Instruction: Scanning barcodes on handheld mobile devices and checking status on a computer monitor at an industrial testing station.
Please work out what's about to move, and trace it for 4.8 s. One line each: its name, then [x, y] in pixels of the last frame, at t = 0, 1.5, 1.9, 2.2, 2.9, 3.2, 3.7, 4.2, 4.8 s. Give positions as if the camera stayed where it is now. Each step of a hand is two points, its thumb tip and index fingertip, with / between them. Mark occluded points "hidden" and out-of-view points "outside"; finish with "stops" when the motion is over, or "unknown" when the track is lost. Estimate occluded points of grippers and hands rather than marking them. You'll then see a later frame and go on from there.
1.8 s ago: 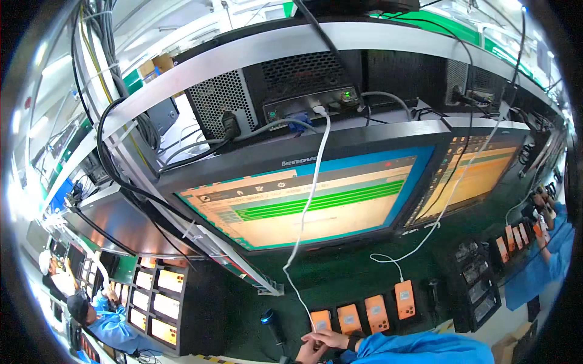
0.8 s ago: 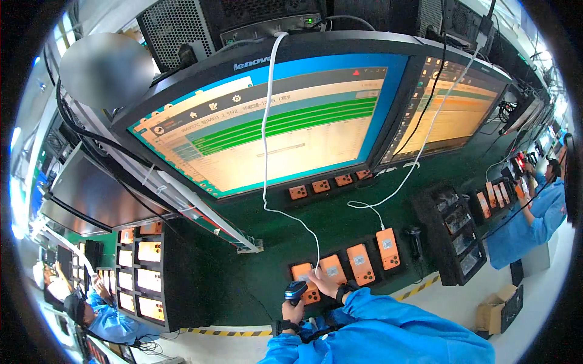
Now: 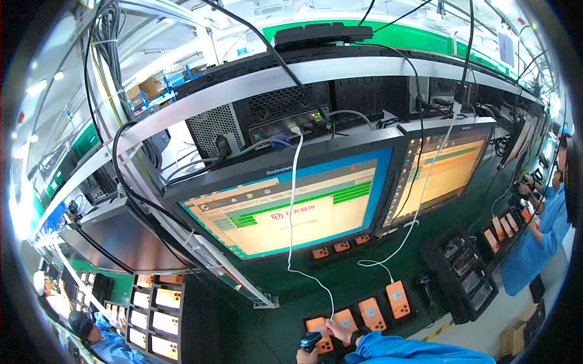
black and blue barcode scanner: [310, 343] [269, 325] stops
black barcode scanner: [426, 288] [426, 288] [426, 288] [426, 288] [421, 292] [418, 293] [395, 315] [389, 318] [386, 319]
white USB cable: [291, 232] [254, 254] [288, 224] stops
white USB cable: [417, 214] [417, 214] [417, 214] [423, 216] [415, 214] [448, 200] [430, 214] stops
left hand: [314, 350]/[312, 342] [324, 341]/[321, 338] [319, 330]/[310, 319] [317, 329]/[304, 318] outside [326, 355]/[318, 350] [330, 343]/[327, 340] [330, 345]/[328, 344] [331, 347]/[328, 345]
right hand: [326, 319]/[323, 325] [324, 334]/[322, 333] [356, 321]/[356, 315] [393, 288]/[400, 282] [411, 284]/[413, 281] [415, 297]/[418, 296] [392, 325]/[391, 317] [386, 327]/[389, 328] [384, 327]/[385, 326]

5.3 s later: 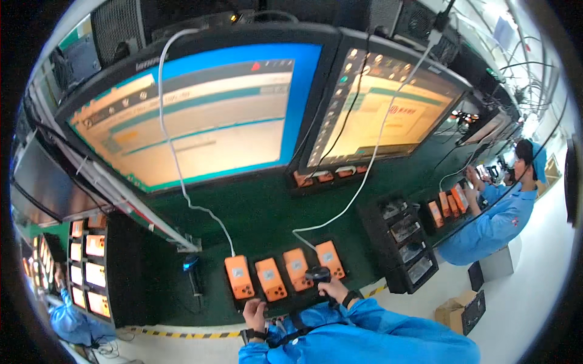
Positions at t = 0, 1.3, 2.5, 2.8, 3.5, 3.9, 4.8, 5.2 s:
black barcode scanner: [319, 276] [347, 251] stops
orange phone: [297, 268] [300, 273] [307, 281] [306, 279] [299, 259] stops
white USB cable: [372, 164] [372, 164] [359, 174] [327, 177] [257, 202] stops
left hand: [262, 304]/[259, 302] [297, 274]/[288, 268] [306, 282]/[303, 277] [305, 283]/[303, 277] [270, 337]/[264, 335] [274, 354]/[273, 353] [298, 332]/[301, 335] [372, 325]/[369, 322]
right hand: [318, 287]/[318, 287] [345, 255]/[352, 255] [310, 272]/[308, 270] [309, 273]/[309, 272] [300, 252]/[302, 234] [333, 308]/[331, 294] [373, 330]/[372, 327] [398, 353]/[395, 352]

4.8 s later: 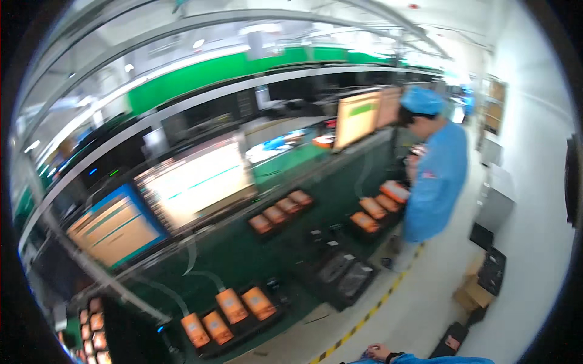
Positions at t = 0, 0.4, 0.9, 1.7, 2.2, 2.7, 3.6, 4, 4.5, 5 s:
black barcode scanner: hidden [340, 236] [340, 236] [340, 236] [340, 236] [340, 235] [358, 229] [353, 224] [367, 212] [354, 225]
orange phone: [387, 203] [387, 203] [387, 203] [387, 203] [387, 203] [387, 203] [383, 211] [369, 197] [364, 212] [368, 206]
white USB cable: [366, 168] [366, 168] [366, 168] [366, 168] [366, 168] [380, 143] [347, 166] [338, 161] [343, 160] [347, 160]
left hand: outside [355, 345]/[353, 343] [392, 302]/[391, 301] [394, 254]/[393, 253] [374, 251]/[371, 252] [350, 245]/[339, 246] [364, 235]/[357, 237] [358, 230]/[352, 231] [371, 217]/[365, 220] [359, 230]/[352, 233]
right hand: [367, 350]/[367, 347] [419, 358]/[417, 358] [425, 339]/[422, 340] [432, 284]/[431, 286] [368, 227]/[368, 227] [365, 203]/[368, 205] [382, 215]/[387, 212] [371, 202]/[374, 202] [366, 214]/[368, 218] [367, 209]/[367, 212]

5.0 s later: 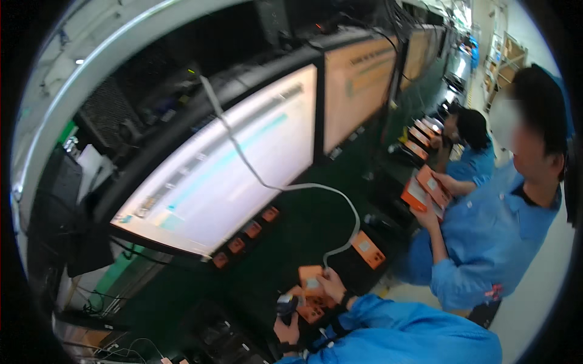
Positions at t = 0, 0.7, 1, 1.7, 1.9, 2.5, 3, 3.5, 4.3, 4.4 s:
black barcode scanner: [286, 308] [266, 318] [266, 318] [266, 318] [266, 318] [266, 318] [266, 318] hidden hidden hidden
orange phone: [312, 279] [304, 307] [303, 312] [325, 292] [338, 271] [345, 263] stops
white USB cable: [278, 188] [296, 176] [318, 182] [323, 212] stops
left hand: [294, 315]/[286, 313] [303, 306]/[297, 297] [306, 313]/[302, 306] [320, 287]/[318, 281] [327, 265]/[328, 259] [345, 348]/[342, 344] outside outside outside outside
right hand: [314, 276]/[315, 275] [317, 285]/[314, 283] [310, 298]/[309, 296] [349, 294]/[347, 292] [385, 309]/[383, 310] [402, 309]/[401, 310] [364, 330]/[362, 327] outside outside outside

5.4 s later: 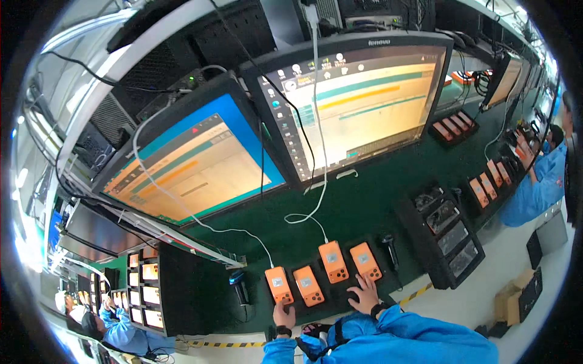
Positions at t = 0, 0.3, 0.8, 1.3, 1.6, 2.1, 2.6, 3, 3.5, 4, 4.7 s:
orange phone: [279, 286] [279, 286] [279, 286] [279, 286] [279, 286] [279, 286] [279, 286] [284, 284] [284, 276] [293, 299] [282, 293]
white USB cable: [178, 205] [178, 205] [178, 205] [178, 205] [178, 205] [178, 205] [178, 205] [178, 205] [178, 205] [191, 202] [183, 206]
left hand: [291, 308]/[286, 302] [296, 308]/[288, 293] [306, 305]/[301, 295] [307, 303]/[302, 293] [303, 304]/[298, 297] [304, 307]/[299, 300] [286, 295]/[278, 288] [286, 276]/[281, 273] [286, 277]/[287, 274] [294, 299]/[291, 292] [248, 296]/[246, 293]
right hand: [349, 300]/[350, 291] [347, 300]/[350, 292] [350, 297]/[353, 292] [352, 293]/[354, 290] [351, 294]/[353, 291] [351, 296]/[353, 292] [351, 293]/[353, 289] [355, 292]/[356, 289] [338, 284]/[343, 276] [310, 266]/[307, 276] [331, 292]/[333, 294]

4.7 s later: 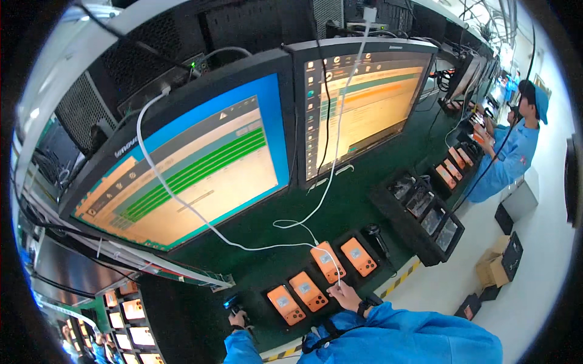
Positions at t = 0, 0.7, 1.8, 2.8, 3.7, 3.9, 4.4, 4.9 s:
black and blue barcode scanner: [233, 308] [297, 299] [301, 303] [299, 302] [299, 305] [297, 305] [299, 301] [248, 314]
white USB cable: [196, 213] [185, 214] [201, 216] [203, 217] [207, 221] [203, 223] [200, 223] [197, 212]
left hand: [241, 311]/[238, 309] [305, 311]/[305, 311] [304, 310]/[299, 302] [301, 311]/[294, 303] [307, 314]/[300, 311] [307, 313]/[300, 311] [309, 312]/[302, 312] [259, 319]/[250, 318]
right hand: [332, 289]/[333, 290] [308, 288]/[311, 289] [315, 294]/[322, 291] [317, 294]/[324, 291] [321, 297]/[327, 292] [321, 296]/[319, 288] [321, 298]/[322, 291] [305, 290]/[316, 284]

